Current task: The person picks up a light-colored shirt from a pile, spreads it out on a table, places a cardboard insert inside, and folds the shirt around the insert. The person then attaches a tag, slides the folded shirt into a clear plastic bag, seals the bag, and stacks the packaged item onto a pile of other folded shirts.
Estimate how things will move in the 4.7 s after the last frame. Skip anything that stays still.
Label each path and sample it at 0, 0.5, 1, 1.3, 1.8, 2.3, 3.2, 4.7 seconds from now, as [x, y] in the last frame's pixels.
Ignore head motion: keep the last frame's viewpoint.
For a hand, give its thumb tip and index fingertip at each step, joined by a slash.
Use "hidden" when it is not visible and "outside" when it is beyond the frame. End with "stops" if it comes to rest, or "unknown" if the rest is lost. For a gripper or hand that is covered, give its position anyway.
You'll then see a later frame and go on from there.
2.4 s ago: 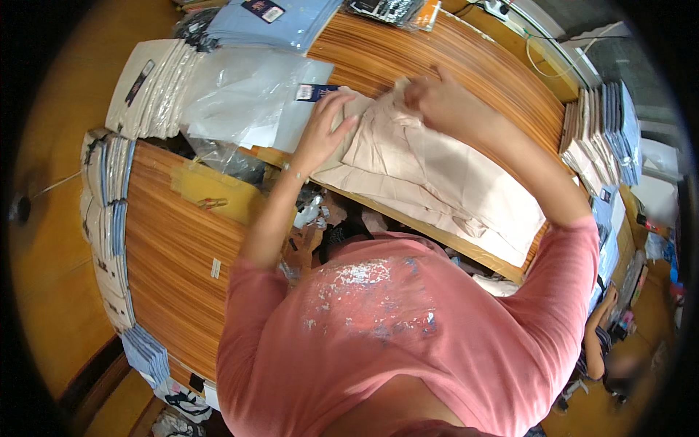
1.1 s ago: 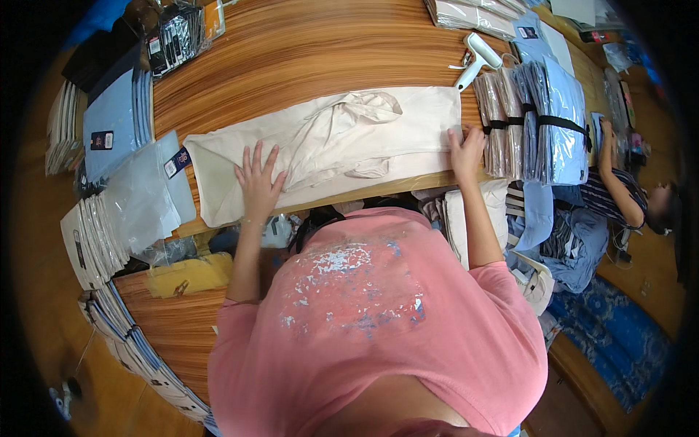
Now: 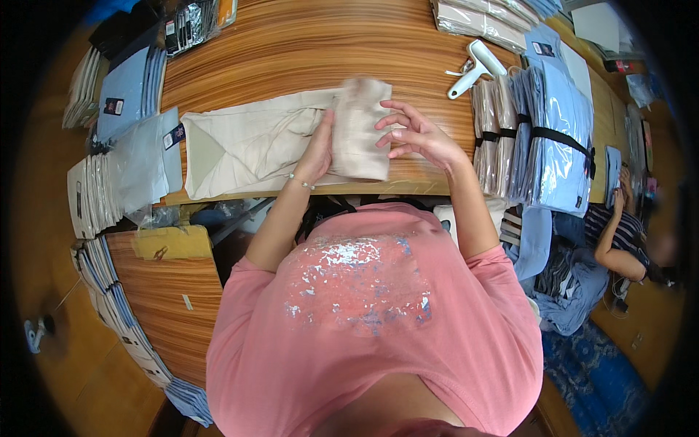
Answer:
cream shirt: [300, 140] [286, 142] [257, 154] [262, 144] [261, 144] [264, 144] [261, 143] [257, 147]
left hand: [347, 120]/[352, 112] [382, 174]/[361, 137] [266, 184]/[277, 171] [207, 169]/[208, 162] [219, 166]/[215, 165] [212, 169]/[214, 167] [203, 166]/[209, 165] [209, 160]/[203, 167]
right hand: [397, 131]/[390, 107] [396, 114]/[374, 100] [312, 99]/[311, 98] [251, 95]/[257, 86] [238, 96]/[241, 97] [239, 94]/[238, 95] [236, 93]/[232, 86] [241, 94]/[244, 80]

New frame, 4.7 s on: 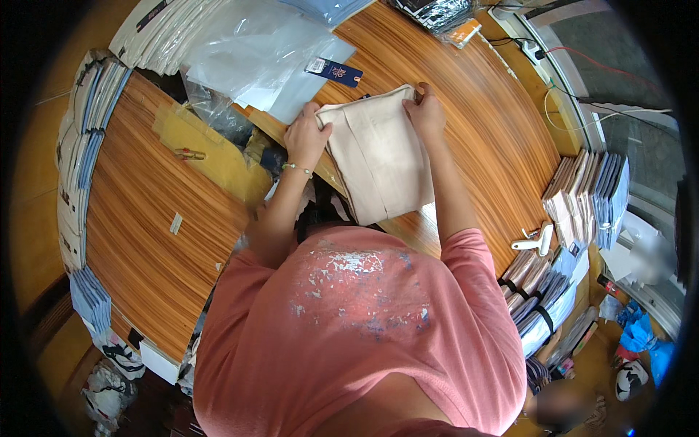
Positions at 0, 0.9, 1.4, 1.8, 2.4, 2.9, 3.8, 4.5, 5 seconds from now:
cream shirt: [377, 155] [466, 212] [438, 205] stops
white lint roller: [537, 241] [537, 241] [537, 241] [537, 241] [537, 241] [530, 240] [528, 238] [522, 237] [522, 237]
navy hang tag: [334, 72] [493, 192] [444, 204] [443, 202] [440, 204] [440, 204] [446, 206] [445, 208] [456, 216]
left hand: [331, 122]/[318, 121] [394, 212]/[404, 212] [381, 200]/[379, 196] [380, 214]/[384, 205] [362, 218]/[368, 201] [400, 267]/[421, 268] [427, 220]/[435, 210] [438, 215]/[442, 203] [404, 145]/[406, 121]
right hand: [405, 101]/[416, 93] [460, 269]/[459, 266] [436, 251]/[439, 248] [427, 255]/[433, 251] [477, 255]/[479, 254] [509, 242]/[510, 244] [516, 239]/[512, 239] [454, 223]/[461, 212] [458, 226]/[472, 215]

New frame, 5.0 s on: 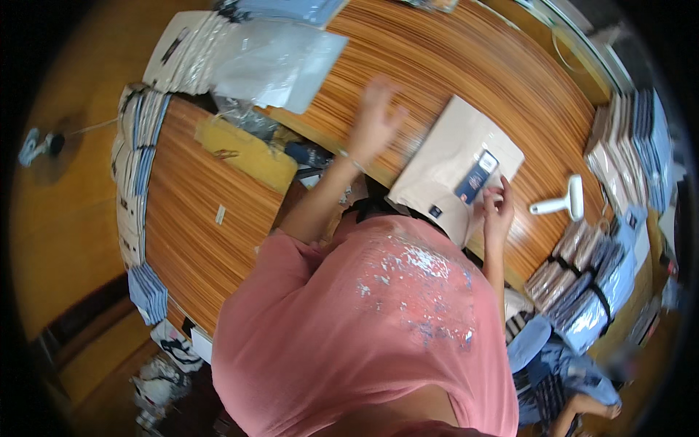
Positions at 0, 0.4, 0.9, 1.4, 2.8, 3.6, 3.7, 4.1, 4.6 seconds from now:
clear plastic bag: hidden [264, 66] [249, 56] [381, 65] [471, 77] [499, 109] [504, 95] [504, 86] [496, 107]
left hand: [398, 111]/[392, 88] [275, 91]/[269, 77] [249, 85]/[246, 75] [282, 90]/[347, 83] [432, 109]/[443, 104] [460, 95]/[460, 98] [460, 93]/[454, 92] [454, 104]/[453, 100] [448, 115]/[445, 95]
right hand: [485, 189]/[500, 175] [387, 127]/[385, 115] [264, 64]/[259, 73] [426, 91]/[420, 91] [504, 105]/[498, 101] [518, 155]/[517, 151] [516, 144]/[516, 140] [515, 146]/[515, 146] [523, 171]/[525, 179]

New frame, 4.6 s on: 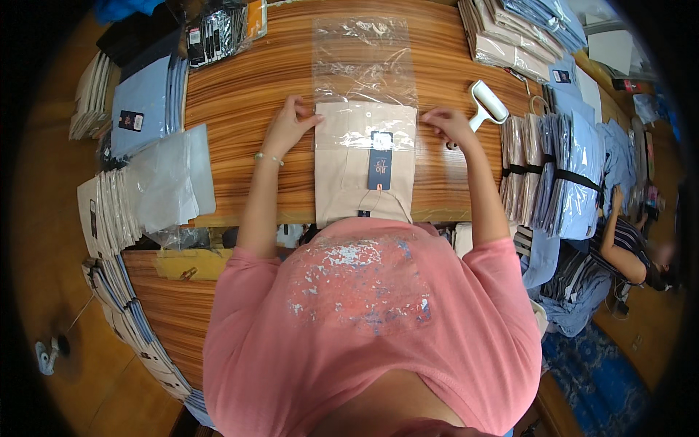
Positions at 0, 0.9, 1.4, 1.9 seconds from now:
white lint roller: [485, 107] [365, 181] [457, 148] [481, 130]
left hand: [326, 123]/[313, 106] [357, 110]/[354, 108] [369, 124]/[367, 109] [336, 123]/[329, 110]
right hand: [428, 119]/[435, 123] [370, 207]/[364, 190] [457, 169]/[466, 153] [413, 125]/[415, 125]

